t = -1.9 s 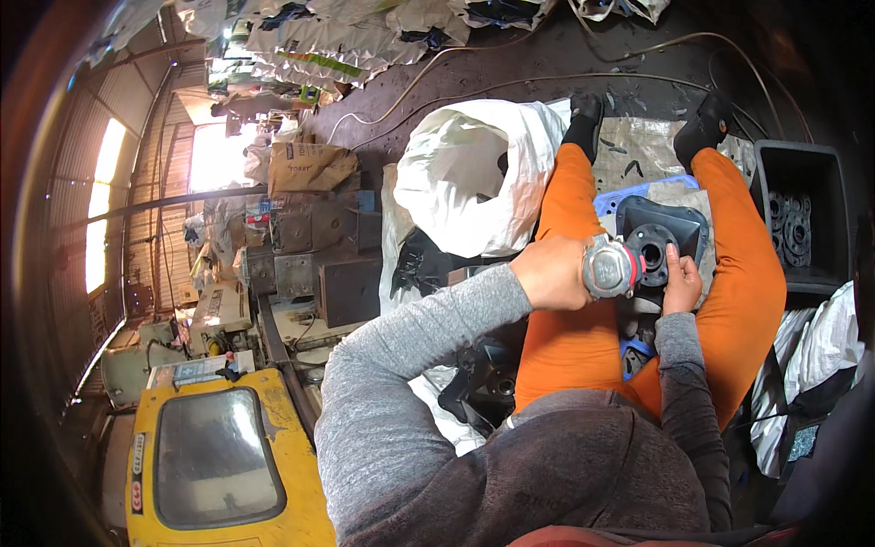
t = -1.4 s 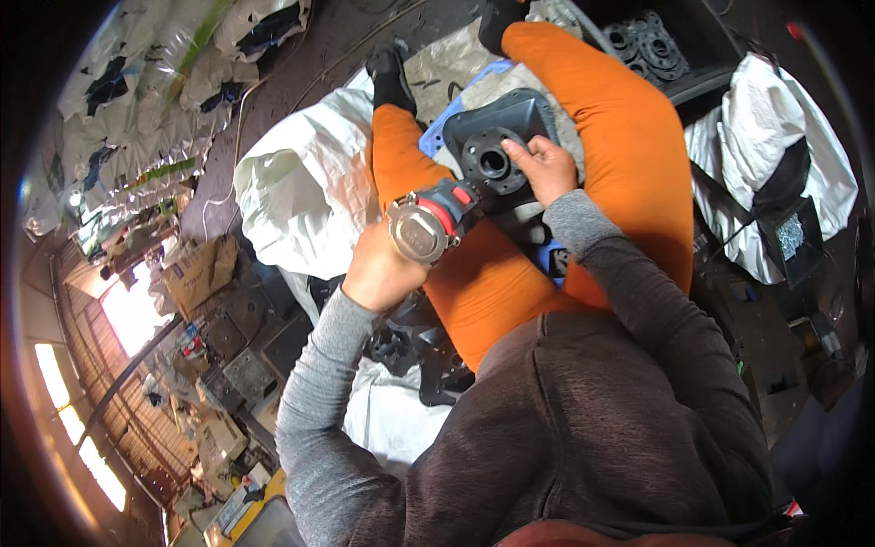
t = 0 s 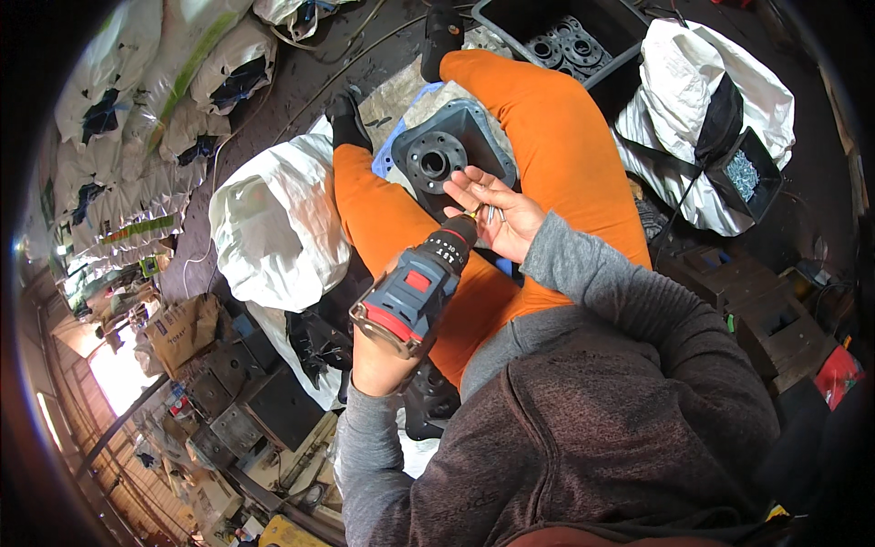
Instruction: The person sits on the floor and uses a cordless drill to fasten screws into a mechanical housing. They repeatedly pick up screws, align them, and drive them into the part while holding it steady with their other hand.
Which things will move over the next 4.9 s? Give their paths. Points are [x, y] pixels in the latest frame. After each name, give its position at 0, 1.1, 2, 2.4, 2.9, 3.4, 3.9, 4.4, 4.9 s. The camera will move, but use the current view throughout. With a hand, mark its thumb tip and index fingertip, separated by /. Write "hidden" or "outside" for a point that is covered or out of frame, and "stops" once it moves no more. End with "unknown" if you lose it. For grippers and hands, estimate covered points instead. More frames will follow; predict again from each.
grey and red cordless drill: [413, 291] [400, 203] [385, 221] [407, 257] [408, 252] [401, 257] [373, 230] [369, 176] [378, 181]
handful of silver screws: [494, 213] hidden hidden [487, 188] [474, 180] [474, 179] hidden hidden hidden
left hand: [441, 310]/[431, 282] [403, 237]/[401, 210] [412, 258]/[405, 235] [435, 288]/[426, 260] [441, 280]/[434, 253] [433, 284]/[424, 255] [400, 261]/[400, 231] [390, 209]/[386, 190] [382, 209]/[389, 172]
right hand: [474, 187]/[465, 172] [449, 154]/[455, 172] [461, 148]/[458, 154] [490, 151]/[462, 149] [480, 172]/[463, 146] [474, 173]/[452, 151] [481, 156]/[466, 152] [445, 160]/[448, 168] [445, 173]/[442, 175]

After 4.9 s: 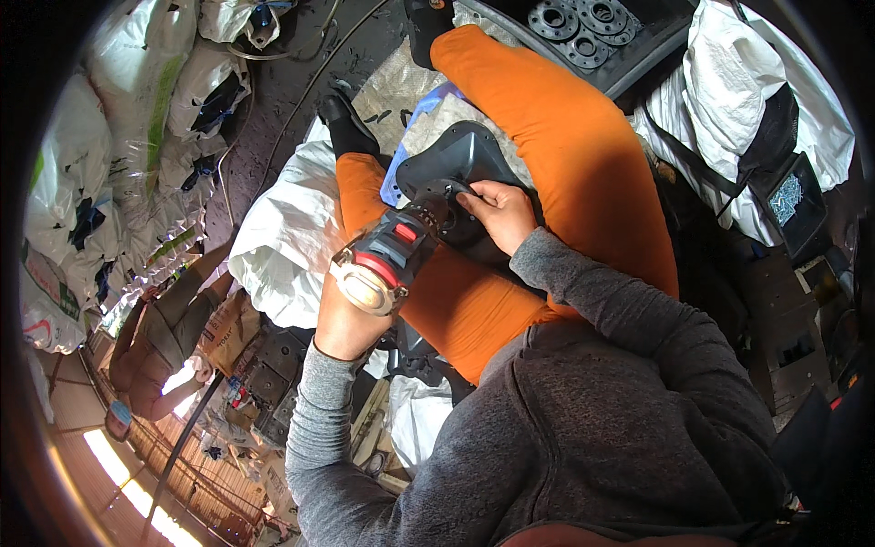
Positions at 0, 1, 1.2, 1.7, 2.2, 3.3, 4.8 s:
grey and red cordless drill: [387, 256] [443, 408] [443, 408] [443, 408] [443, 408] [443, 408] [431, 376]
black plastic housing with round flange: [461, 182] [380, 378] [340, 393] hidden hidden hidden hidden
black plastic housing: hidden hidden hidden hidden [329, 211] [463, 204] [463, 204]
left hand: [398, 285]/[396, 247] [403, 394]/[381, 363] [355, 385]/[358, 379] [351, 311]/[346, 309] [315, 187]/[323, 183] [452, 288]/[429, 257] [459, 394]/[440, 376]
right hand: [458, 199]/[456, 197] [401, 304]/[396, 295] [416, 256]/[408, 240] [639, 112]/[617, 110] [634, 152]/[614, 147] [600, 25]/[603, 21] [506, 200]/[466, 213]

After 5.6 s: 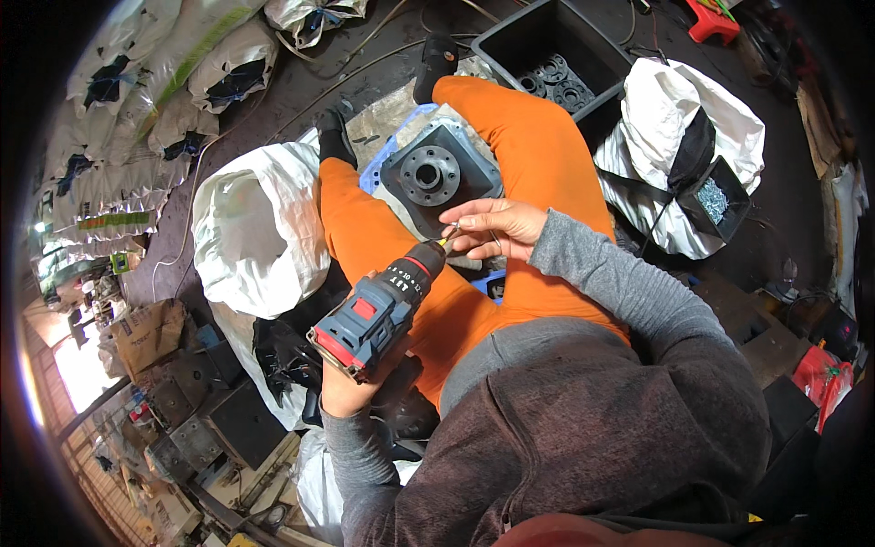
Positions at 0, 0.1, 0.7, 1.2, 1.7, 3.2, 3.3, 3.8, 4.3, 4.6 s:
grey and red cordless drill: [376, 312] [376, 312] [386, 320] [332, 232] [332, 202] [350, 201] [349, 201] [378, 275] [387, 284] [405, 310]
handful of silver screws: [454, 228] [454, 231] [457, 247] hidden hidden hidden hidden hidden hidden hidden
left hand: [394, 336]/[389, 300] [394, 340]/[386, 302] [397, 335]/[396, 301] [358, 258]/[355, 233] [353, 235]/[351, 216] [361, 234]/[356, 214] [361, 229]/[355, 209] [408, 307]/[403, 283] [411, 326]/[402, 297] [415, 346]/[413, 294]
right hand: [463, 215]/[445, 216] [463, 222]/[449, 221] [459, 236]/[458, 235] [455, 162]/[464, 160] [431, 155]/[434, 167] [438, 175]/[448, 181] [437, 173]/[449, 178] [489, 214]/[483, 143] [478, 242]/[450, 176] [484, 260]/[419, 210]

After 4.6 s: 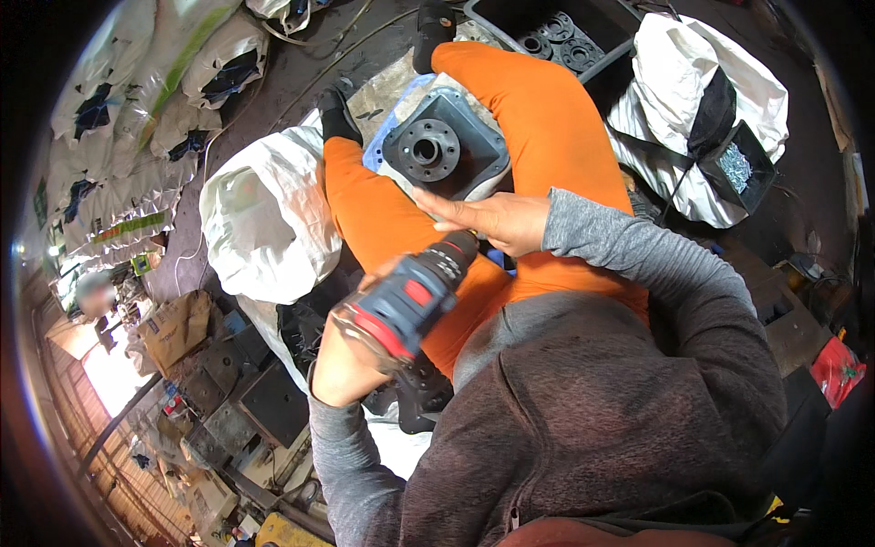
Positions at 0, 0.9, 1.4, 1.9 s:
grey and red cordless drill: [409, 298] [352, 229] [369, 213] [371, 208]
left hand: [421, 335]/[415, 283] [371, 261]/[368, 238] [374, 247]/[371, 221] [373, 250]/[373, 220]
right hand: [493, 236]/[417, 193] [445, 143]/[448, 133] [445, 155]/[450, 149] [436, 155]/[447, 148]

